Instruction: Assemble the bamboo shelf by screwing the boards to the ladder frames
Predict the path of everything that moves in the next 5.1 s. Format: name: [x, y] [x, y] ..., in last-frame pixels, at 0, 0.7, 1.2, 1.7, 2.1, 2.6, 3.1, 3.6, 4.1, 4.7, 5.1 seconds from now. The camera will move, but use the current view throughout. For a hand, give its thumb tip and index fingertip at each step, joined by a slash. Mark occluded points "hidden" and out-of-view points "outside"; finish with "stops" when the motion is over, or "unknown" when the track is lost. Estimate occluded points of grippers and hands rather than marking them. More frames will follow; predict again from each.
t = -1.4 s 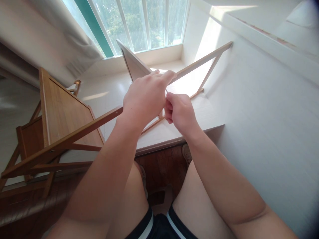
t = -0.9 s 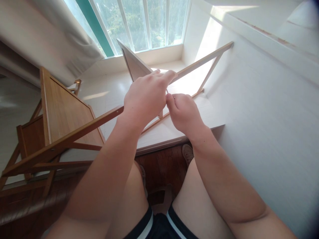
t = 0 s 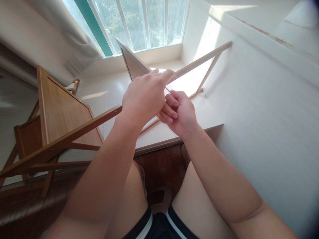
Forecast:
right hand: [170, 86]/[179, 105] [160, 93]/[175, 109] [166, 87]/[175, 106] [168, 88]/[176, 107] [164, 92]/[173, 111] [164, 93]/[174, 110] [166, 94]/[176, 105] [165, 86]/[175, 104] [169, 84]/[177, 105] [169, 84]/[177, 105] [165, 89]/[175, 106]

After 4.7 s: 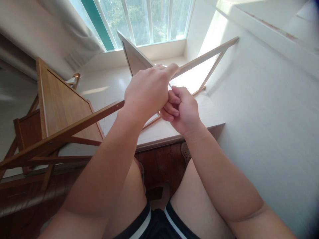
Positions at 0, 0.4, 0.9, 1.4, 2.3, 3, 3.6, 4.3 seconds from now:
right hand: [173, 79]/[180, 101] [169, 84]/[178, 102] [167, 88]/[176, 103] [171, 82]/[180, 101] [166, 89]/[176, 105] [170, 81]/[181, 100] [173, 80]/[182, 102] [168, 84]/[180, 101]

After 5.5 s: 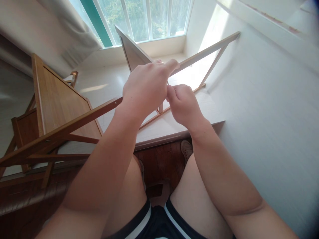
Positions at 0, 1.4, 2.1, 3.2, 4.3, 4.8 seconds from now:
left hand: [164, 79]/[182, 70] [164, 81]/[179, 70] [165, 80]/[184, 68] [155, 53]/[177, 39] unknown
right hand: [165, 84]/[175, 100] [170, 75]/[179, 98] [165, 85]/[173, 99] [165, 89]/[172, 107] [168, 88]/[172, 105] [168, 87]/[174, 104]

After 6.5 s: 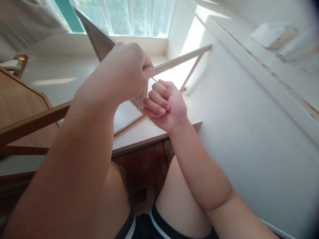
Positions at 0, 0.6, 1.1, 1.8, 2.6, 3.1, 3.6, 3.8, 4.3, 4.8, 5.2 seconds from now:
right hand: [160, 72]/[168, 97] [160, 68]/[168, 97] [157, 73]/[168, 97] [153, 76]/[164, 97] [154, 78]/[164, 98] [148, 84]/[163, 100] [150, 80]/[159, 101] [153, 76]/[161, 98] [157, 70]/[164, 98] [156, 79]/[165, 98] [150, 78]/[159, 101]

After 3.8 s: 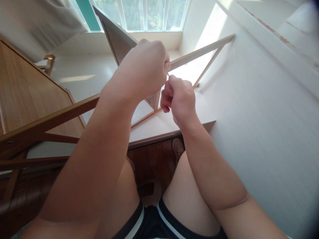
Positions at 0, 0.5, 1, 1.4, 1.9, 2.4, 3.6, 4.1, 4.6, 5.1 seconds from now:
left hand: [163, 67]/[158, 76] [164, 66]/[157, 74] [163, 67]/[160, 78] [162, 71]/[160, 82] [162, 68]/[156, 73] [163, 69]/[157, 75] [168, 66]/[160, 81] [166, 67]/[158, 76] [166, 69]/[162, 83] [167, 68]/[161, 82]
right hand: [169, 70]/[177, 93] [174, 64]/[180, 94] [172, 74]/[181, 94] [166, 73]/[174, 97] [173, 72]/[183, 91] [174, 73]/[182, 94] [171, 75]/[181, 94] [168, 77]/[180, 90] [171, 69]/[183, 90] [172, 74]/[183, 92]

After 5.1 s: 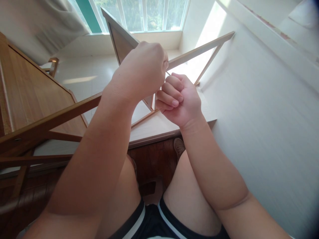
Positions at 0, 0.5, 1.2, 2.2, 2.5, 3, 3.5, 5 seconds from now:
left hand: [166, 67]/[160, 82] [163, 73]/[161, 83] [160, 72]/[156, 74] [161, 73]/[158, 78] [161, 71]/[157, 75] [163, 71]/[157, 76] [162, 71]/[157, 74] [156, 70]/[156, 76]
right hand: [171, 73]/[182, 91] [169, 68]/[181, 89] [167, 73]/[178, 93] [164, 75]/[178, 93] [169, 73]/[181, 91] [171, 74]/[179, 94] [170, 66]/[181, 89] [169, 72]/[180, 91]

